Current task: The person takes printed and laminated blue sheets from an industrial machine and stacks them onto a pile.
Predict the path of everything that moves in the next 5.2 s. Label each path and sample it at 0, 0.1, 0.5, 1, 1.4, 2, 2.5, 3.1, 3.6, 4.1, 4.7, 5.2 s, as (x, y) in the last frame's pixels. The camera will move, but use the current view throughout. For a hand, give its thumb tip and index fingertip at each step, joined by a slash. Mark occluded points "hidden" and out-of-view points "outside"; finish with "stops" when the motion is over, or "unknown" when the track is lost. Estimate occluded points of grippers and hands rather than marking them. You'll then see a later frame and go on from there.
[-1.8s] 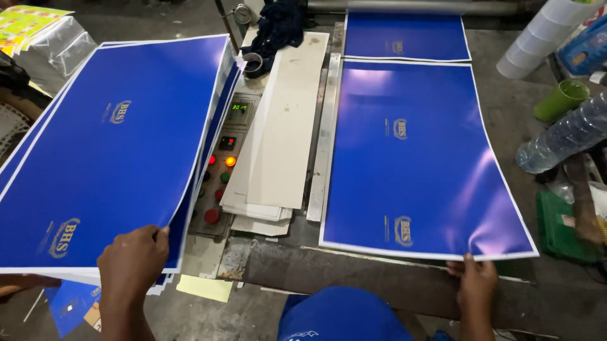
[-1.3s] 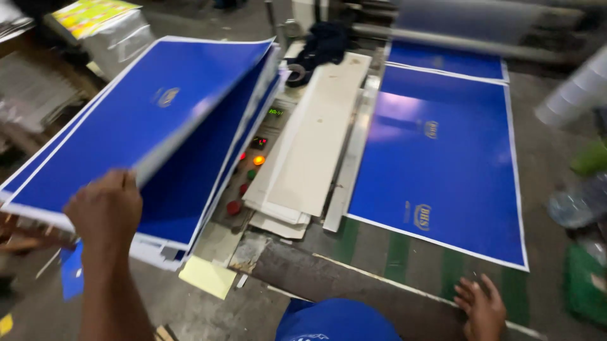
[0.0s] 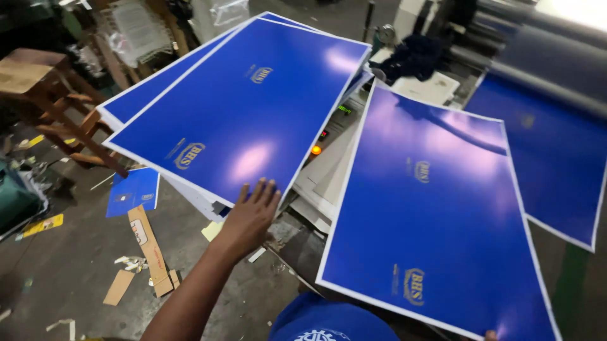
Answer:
blue BHS printed sheet: (440, 204) (465, 218) (511, 240) (531, 248) (545, 235) (549, 232) (547, 163) (554, 97) stops
blue BHS printed sheet: (251, 104) (257, 107) (260, 115) (268, 123) (266, 122) (265, 123) (268, 114) (284, 100) (285, 113) (341, 168) (496, 236) (508, 193)
blue BHS printed sheet: hidden hidden hidden (290, 216) (290, 216) (290, 216) (290, 216) (290, 216) (290, 216) (290, 216) (268, 144) (270, 140)
left hand: (276, 239)/(279, 193) (266, 217)/(275, 195) (278, 201)/(270, 197) (277, 179)/(270, 184) (284, 211)/(277, 208) (272, 195)/(266, 192) (281, 197)/(275, 193) (303, 182)/(298, 177) (349, 163)/(352, 166) (401, 290)/(417, 266) (289, 239)/(295, 203) (283, 244)/(294, 226)

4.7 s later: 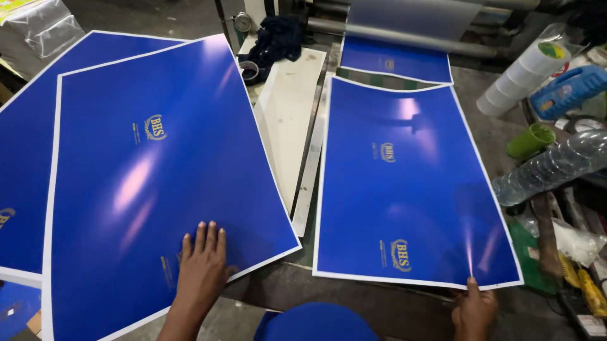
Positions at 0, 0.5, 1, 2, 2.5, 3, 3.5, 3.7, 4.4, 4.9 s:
blue BHS printed sheet: (406, 180) (403, 140) (408, 84) (408, 84) (408, 84) (408, 84) (408, 84) (408, 84) hidden hidden
blue BHS printed sheet: (161, 180) (161, 175) (152, 162) (377, 186) (415, 200) (401, 168) (399, 71) stops
blue BHS printed sheet: hidden hidden (257, 205) (165, 169) (171, 153) (175, 155) (213, 176) (234, 184) (369, 179) (417, 209)
left hand: (228, 266)/(221, 227) (224, 274)/(229, 251) (209, 231)/(207, 221) (243, 260)/(241, 224) (234, 250)/(236, 229) (225, 234)/(225, 224) (304, 263)/(302, 246) (302, 286)/(298, 269) (244, 318)/(240, 309) (256, 315)/(253, 312)
right hand: (469, 277)/(474, 269) (448, 216)/(450, 211) (427, 216)/(436, 210) (433, 270)/(435, 266) (476, 304)/(479, 300) (447, 255)/(447, 253) (351, 256)/(345, 242) (336, 243)/(335, 233) (468, 254)/(474, 237) (523, 310)/(529, 304)

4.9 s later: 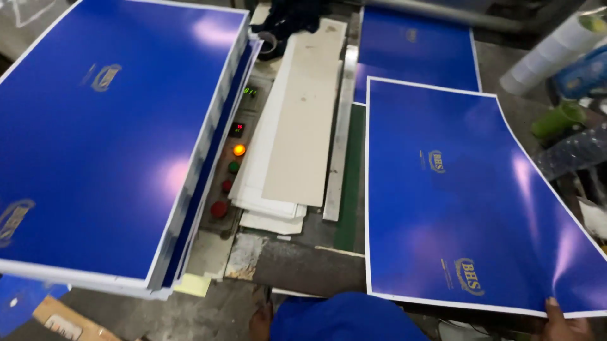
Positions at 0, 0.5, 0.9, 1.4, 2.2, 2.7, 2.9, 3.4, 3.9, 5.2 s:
blue BHS printed sheet: (455, 199) (469, 188) (467, 177) (481, 151) (505, 80) stops
blue BHS printed sheet: (104, 128) (104, 128) (104, 128) (104, 128) (104, 128) (104, 128) (104, 128) (98, 127) (169, 140) (460, 118)
blue BHS printed sheet: hidden hidden hidden hidden hidden hidden hidden hidden (268, 205) (246, 142)
left hand: (271, 299)/(268, 296) (273, 290)/(274, 291) (277, 297)/(279, 303) (285, 303)/(297, 312) (270, 296)/(261, 310) (273, 300)/(258, 305) (255, 280)/(255, 272) (130, 267)/(117, 267) (248, 191)/(225, 210) (280, 261)/(284, 225)
right hand: (551, 298)/(556, 292) (533, 303)/(535, 290) (511, 287)/(518, 280) (486, 230)/(489, 225) (442, 239)/(447, 227) (416, 238)/(417, 224) (401, 241)/(401, 226) (366, 250)/(362, 236) (294, 254)/(290, 230) (477, 185)/(482, 179)

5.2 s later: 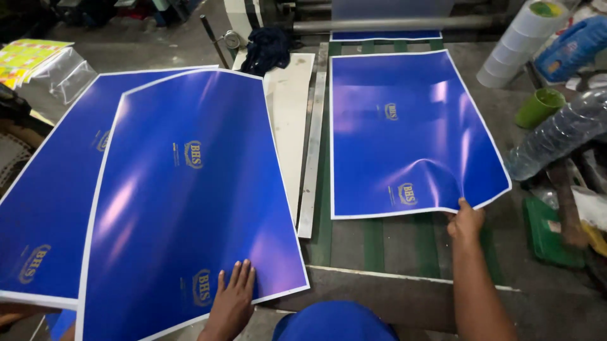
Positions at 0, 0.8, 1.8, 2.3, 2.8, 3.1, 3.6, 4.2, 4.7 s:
blue BHS printed sheet: (408, 137) (374, 62) (374, 62) (374, 62) (374, 62) (374, 62) hidden hidden hidden
blue BHS printed sheet: (190, 199) (197, 186) (384, 185) (406, 177) (391, 128) (193, 143) stops
blue BHS printed sheet: (52, 189) (52, 189) (52, 189) (52, 189) (68, 182) (36, 184) (22, 205) (91, 213) (250, 229)
left hand: (250, 305)/(251, 268) (258, 284)/(255, 266) (154, 269)/(119, 268) (131, 296)/(107, 303) (106, 295)/(99, 298) (59, 278)/(54, 296) (122, 234)/(126, 241) (282, 261)/(281, 253) (262, 300)/(260, 276)
right hand: (459, 197)/(465, 189) (425, 167)/(427, 164) (457, 277)/(461, 269) (468, 274)/(473, 268) (443, 206)/(442, 202) (432, 222)/(446, 216) (361, 237)/(364, 222) (294, 268)/(294, 247) (407, 276)/(408, 271)

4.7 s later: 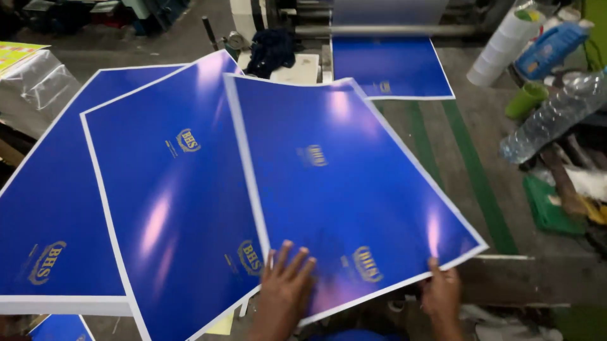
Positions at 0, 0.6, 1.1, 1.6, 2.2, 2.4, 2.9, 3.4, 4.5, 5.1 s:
blue BHS printed sheet: (341, 194) (432, 184) (420, 147) (464, 133) (464, 133) (464, 133) (464, 133) (464, 133) hidden hidden
blue BHS printed sheet: (175, 185) (192, 188) (203, 189) (253, 195) (363, 206) (390, 215) (439, 220) (428, 200) (377, 70) (377, 70)
blue BHS printed sheet: (52, 208) (52, 208) (52, 208) (52, 208) (52, 208) (52, 208) (52, 208) (107, 198) (240, 227) (281, 138)
left hand: (316, 283)/(313, 259) (246, 277)/(240, 253) (237, 286)/(239, 261) (299, 295)/(307, 272) (343, 304)/(343, 279) (232, 283)/(225, 269) (167, 290)/(138, 290) (118, 282)/(99, 306) outside unknown
right hand: (432, 259)/(431, 255) (504, 258)/(508, 250) (458, 193)/(458, 189) (405, 250)/(402, 233) (445, 294)/(442, 283) (475, 306)/(474, 295) (527, 326)/(529, 314) (503, 296)/(505, 282) (351, 296)/(346, 288) (400, 206)/(395, 207)

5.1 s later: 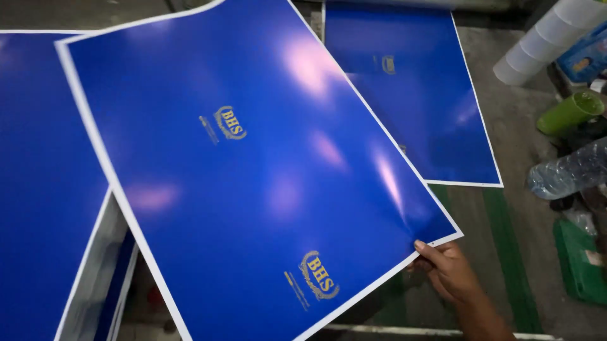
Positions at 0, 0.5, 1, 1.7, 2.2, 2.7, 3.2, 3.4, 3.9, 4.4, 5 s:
blue BHS printed sheet: (256, 166) (337, 176) (414, 198) (450, 241) (453, 224) hidden hidden hidden hidden hidden hidden
blue BHS printed sheet: (43, 189) (43, 189) (43, 189) (43, 189) (45, 186) outside (187, 217) (226, 211) (359, 222) (452, 236) (423, 187)
right hand: (420, 242)/(412, 242) (456, 284)/(453, 285) (522, 287)/(523, 278) (539, 311)/(539, 304) (507, 269)/(511, 259) (417, 299)/(413, 281) outside/(312, 309) (355, 337)/(352, 297) (481, 326)/(478, 311) outside (502, 291)/(504, 280)

